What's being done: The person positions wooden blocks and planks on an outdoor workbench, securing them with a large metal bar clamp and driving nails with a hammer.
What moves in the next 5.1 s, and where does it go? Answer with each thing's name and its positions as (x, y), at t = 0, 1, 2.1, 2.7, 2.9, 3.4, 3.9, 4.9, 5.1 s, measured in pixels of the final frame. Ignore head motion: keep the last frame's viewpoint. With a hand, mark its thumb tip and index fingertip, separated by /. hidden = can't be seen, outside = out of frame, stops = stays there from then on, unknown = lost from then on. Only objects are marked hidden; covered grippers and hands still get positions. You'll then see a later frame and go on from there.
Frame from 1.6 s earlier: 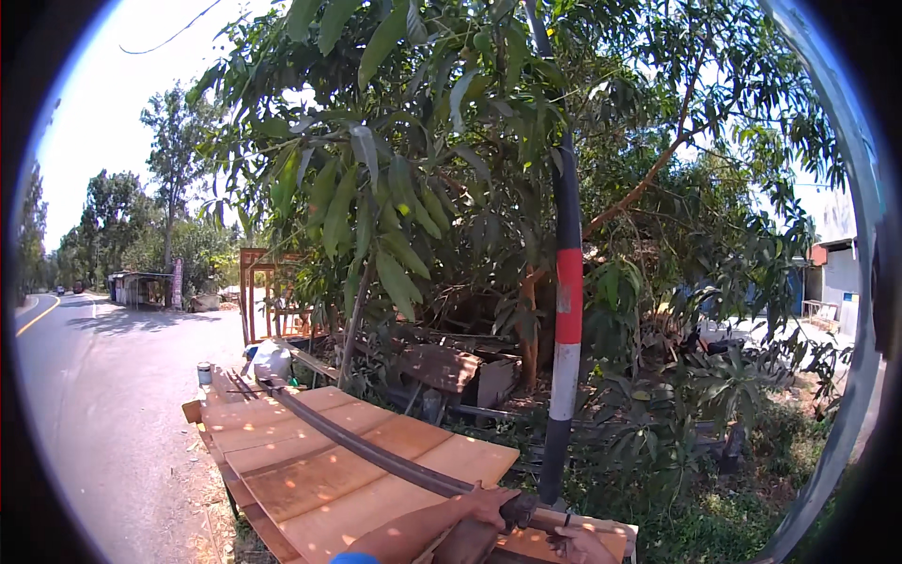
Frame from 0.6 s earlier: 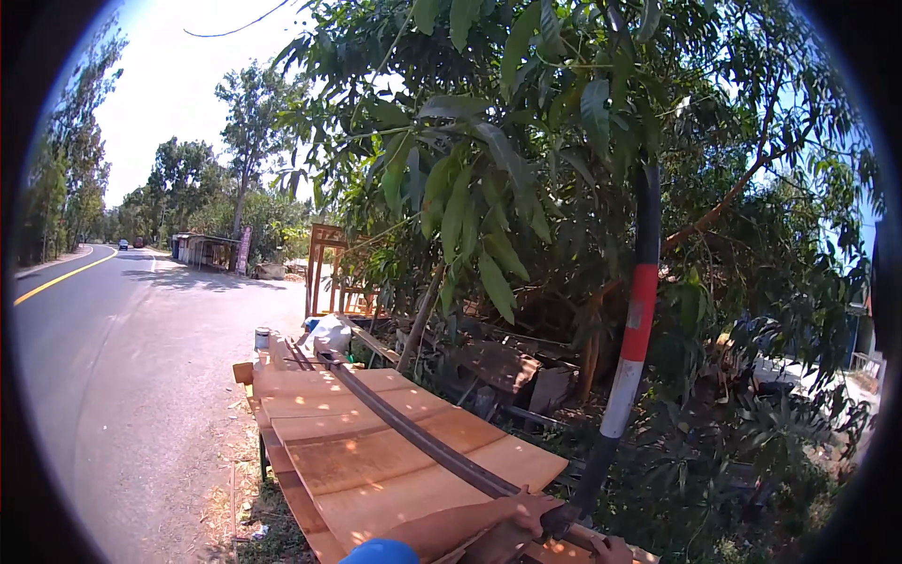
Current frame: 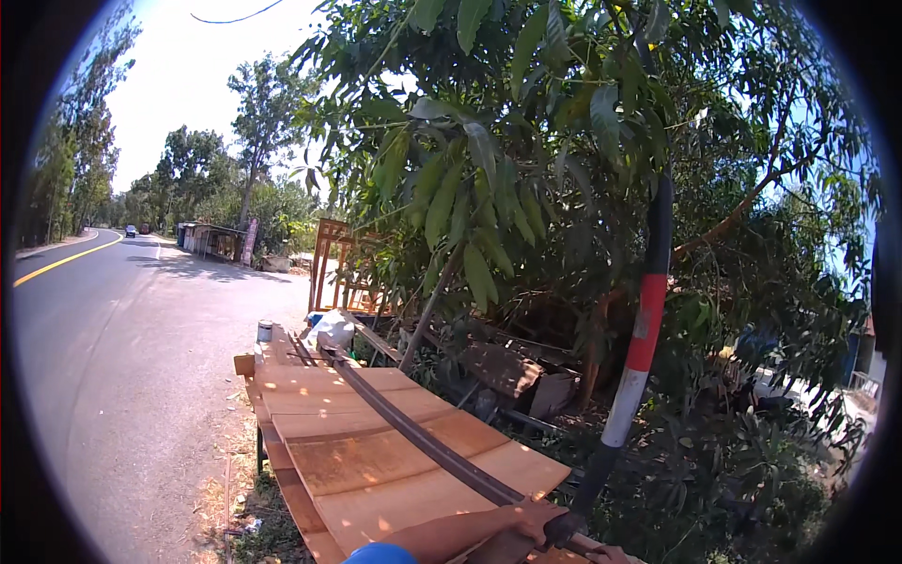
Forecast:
long metal bar clamp: (434, 448) (435, 448) (487, 483) (488, 482) (486, 480) (487, 481) (475, 472) (452, 457) (467, 473)
dark wooden block: (499, 551) (499, 551) (499, 551) (499, 551) (499, 551) (508, 546) (515, 543) stops
left hand: (535, 548)/(567, 511) (541, 544)/(567, 509) (544, 545)/(562, 508) (543, 544)/(561, 511) (545, 543)/(561, 511) (554, 542)/(566, 508) (541, 536)/(557, 507) unknown
right hand: (592, 559)/(597, 547) (590, 559)/(596, 550) (596, 554)/(591, 549) (595, 553)/(594, 546) outside/(601, 555) outside/(533, 549) (507, 562)/(540, 546) (563, 544)/(594, 517) (560, 546)/(593, 517)

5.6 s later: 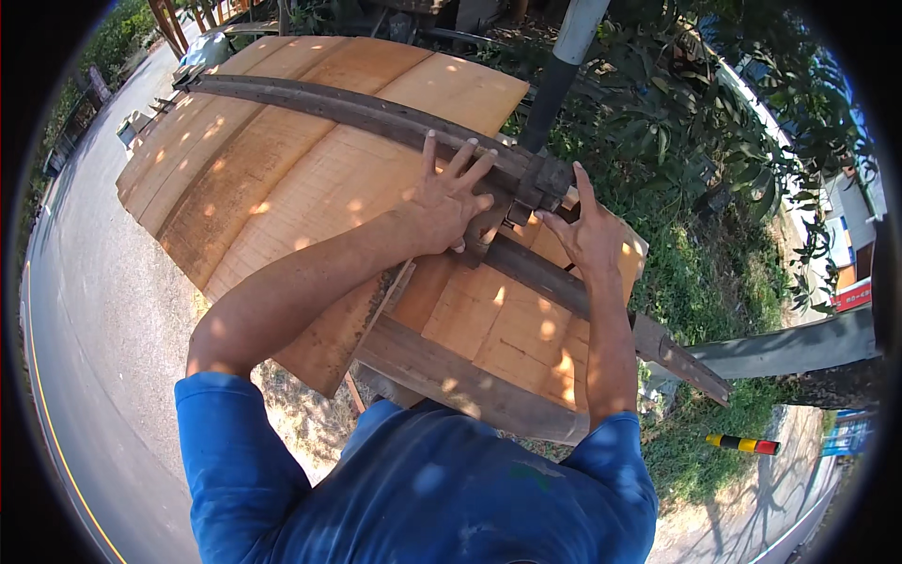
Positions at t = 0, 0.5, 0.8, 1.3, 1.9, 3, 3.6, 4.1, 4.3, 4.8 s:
long metal bar clamp: (388, 118) (379, 119) (391, 129) (393, 128) (391, 132) (392, 128) (327, 105) (330, 104) (327, 105) (358, 101)
left hand: (458, 246)/(480, 199) (460, 243)/(472, 211) (452, 239)/(473, 205) (456, 240)/(497, 174) (454, 242)/(495, 175) (512, 198)/(510, 154) (516, 223)/(528, 176) (505, 252)/(535, 168) (499, 257)/(544, 166) (519, 252)/(561, 171)
right hand: (538, 217)/(578, 163) (535, 227)/(580, 172) (545, 231)/(576, 183) (595, 234)/(590, 224) (607, 214)/(603, 203) (594, 237)/(588, 232) (648, 189)/(646, 186) (650, 195)/(640, 187) (652, 193)/(644, 184) (660, 209)/(652, 200)

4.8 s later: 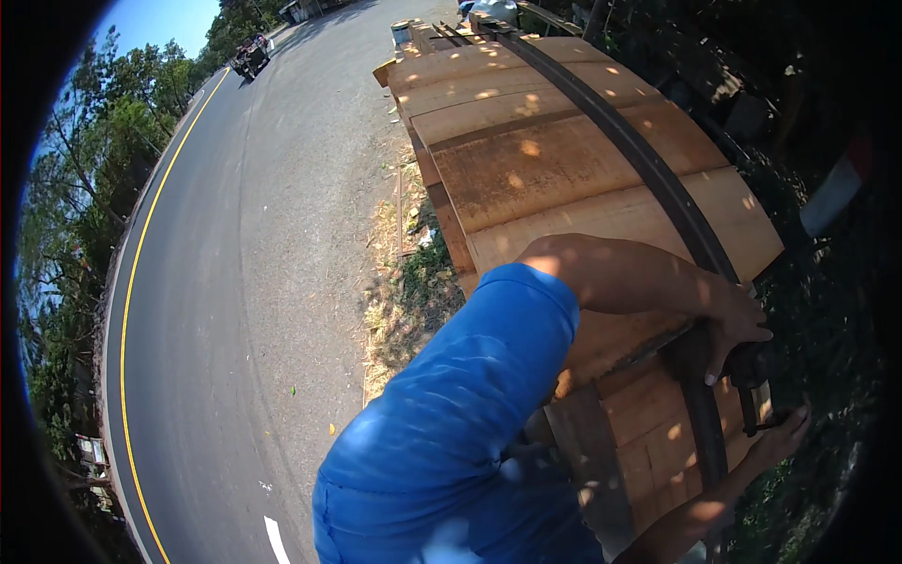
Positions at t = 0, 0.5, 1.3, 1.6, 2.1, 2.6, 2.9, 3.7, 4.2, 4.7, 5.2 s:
long metal bar clamp: (651, 166) (696, 221) (671, 153) (677, 153) (676, 170) (681, 179) (672, 190) (673, 218) (675, 220) (693, 237) (696, 258)
dark wooden block: (686, 355) (686, 355) (704, 332) (723, 382) (690, 364) (695, 335) (683, 330) (676, 344) stops
left hand: (706, 380)/(765, 331) (713, 332)/(743, 299) (761, 307)/(789, 263) (767, 318)/(793, 276) (752, 325)/(777, 283) (742, 322)/(770, 287) (727, 326)/(754, 296) (708, 339)/(735, 309) (716, 351)/(752, 315) (706, 336)/(753, 309) (704, 307)/(751, 307)
right hand: (806, 406)/(805, 395) (727, 409)/(754, 417) (696, 331)/(731, 341) (747, 420)/(747, 414) (738, 370)/(713, 367) (699, 346)/(723, 345) (703, 333)/(708, 338) (717, 437)/(730, 438) (724, 420)/(756, 420) (727, 419)/(761, 417) (730, 402)/(757, 395)

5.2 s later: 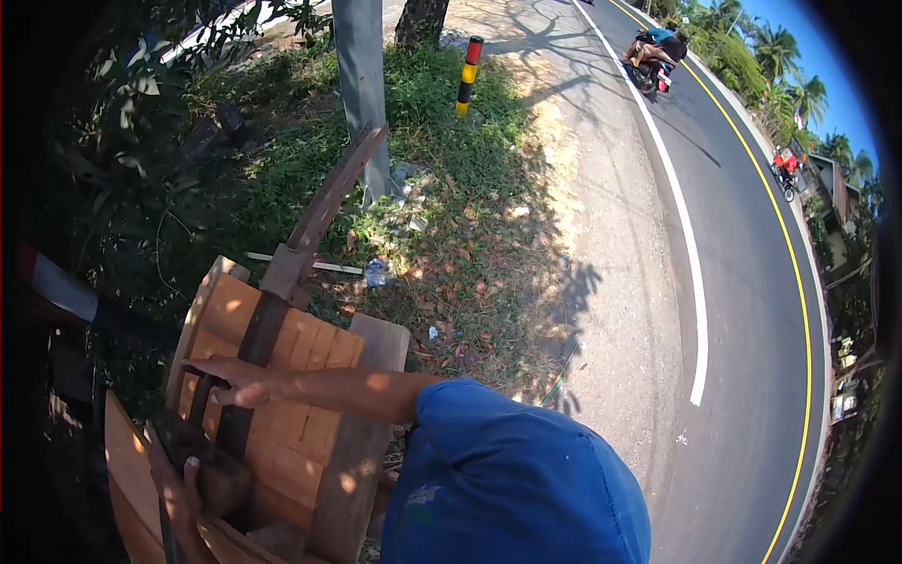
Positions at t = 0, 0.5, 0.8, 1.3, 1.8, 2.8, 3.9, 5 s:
long metal bar clamp: (172, 529) (170, 543) (174, 559) (174, 542) (181, 552) (183, 563) (166, 546) (171, 537)
left hand: (186, 468)/(150, 427) (194, 461)/(151, 428) (199, 464)/(152, 431) (201, 459)/(151, 431) (204, 442)/(155, 416) (213, 445)/(153, 416) (213, 468)/(153, 439) (194, 460)/(144, 432)
right hand: (210, 388)/(185, 367) (158, 362)/(151, 343) (208, 360)/(206, 357) (209, 359)/(198, 363) (182, 341)/(190, 345) (225, 356)/(205, 367) (210, 385)/(186, 376) (187, 374)/(192, 379)

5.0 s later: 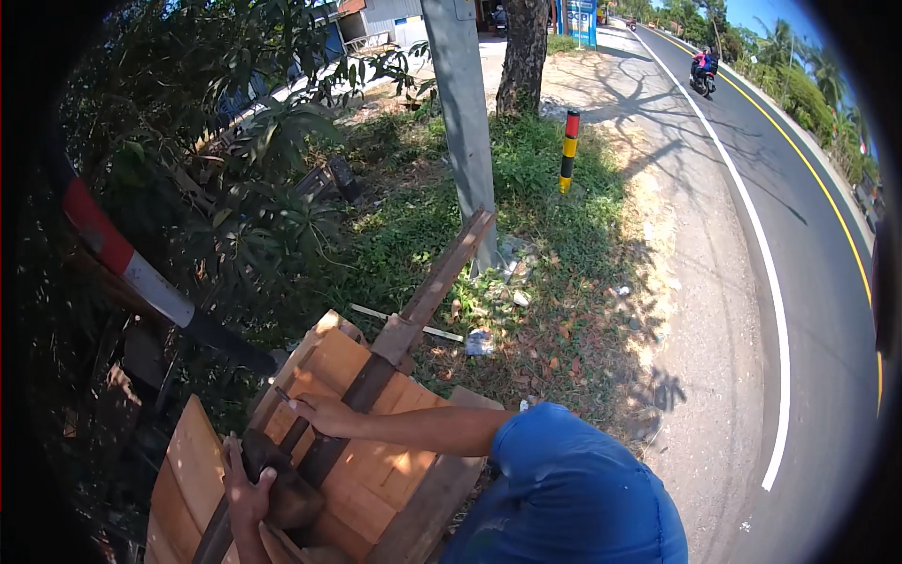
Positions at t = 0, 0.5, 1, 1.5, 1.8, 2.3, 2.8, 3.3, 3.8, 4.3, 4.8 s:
long metal bar clamp: (223, 525) (223, 518) (226, 521) (223, 512) (222, 534) (217, 533) (211, 545) (218, 541) (212, 539) (228, 516) (218, 523)
left hand: (275, 474)/(231, 438) (276, 428)/(261, 431) (267, 445)/(260, 441) (273, 419)/(265, 420) (287, 422)/(270, 427) (273, 416)/(272, 416) (205, 424)/(186, 414) (180, 531)/(170, 529) (259, 412)/(248, 417) (264, 416)/(268, 425) (273, 405)/(274, 415)
right hand: (291, 404)/(292, 408) (341, 448)/(329, 418) (310, 512)/(272, 475) (338, 413)/(303, 396) (332, 414)/(309, 393) (328, 392)/(319, 392) (321, 398)/(312, 394) (312, 395)/(305, 388) (289, 421)/(272, 409) (246, 367)/(248, 365) (255, 360)/(266, 353)

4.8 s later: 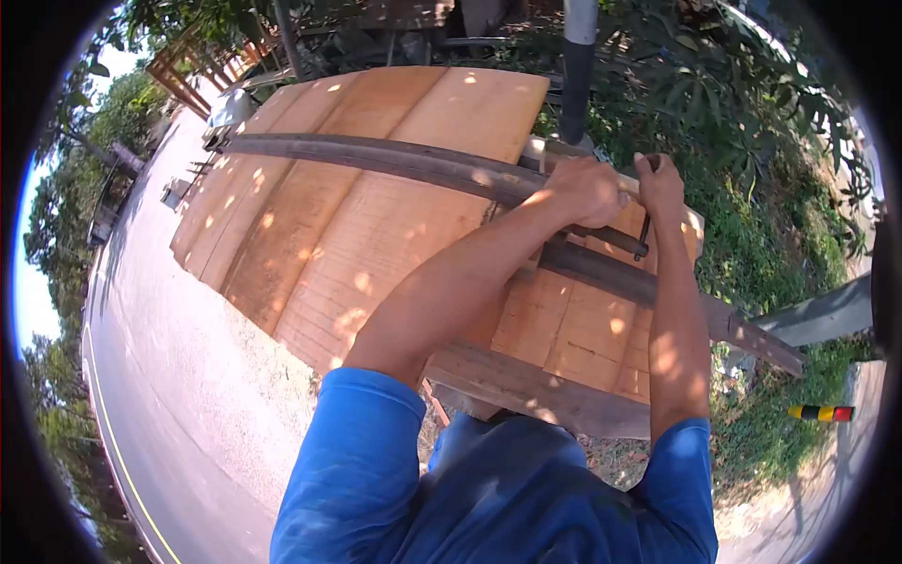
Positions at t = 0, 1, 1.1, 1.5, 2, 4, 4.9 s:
long metal bar clamp: (423, 164) (414, 171) (418, 176) (427, 179) (428, 194) (362, 162) (362, 162)
left hand: (621, 199)/(602, 198) (605, 184)/(580, 179) (597, 187)/(579, 187) (604, 186)/(578, 186) (600, 187)/(591, 186) (342, 208)/(335, 192) (292, 197)/(285, 186)
right hand: (640, 153)/(648, 162) (634, 276)/(623, 259) (637, 278)/(626, 255) (652, 271)/(629, 257) (633, 246)/(644, 234) (441, 72)/(462, 73) (422, 60)/(431, 49)

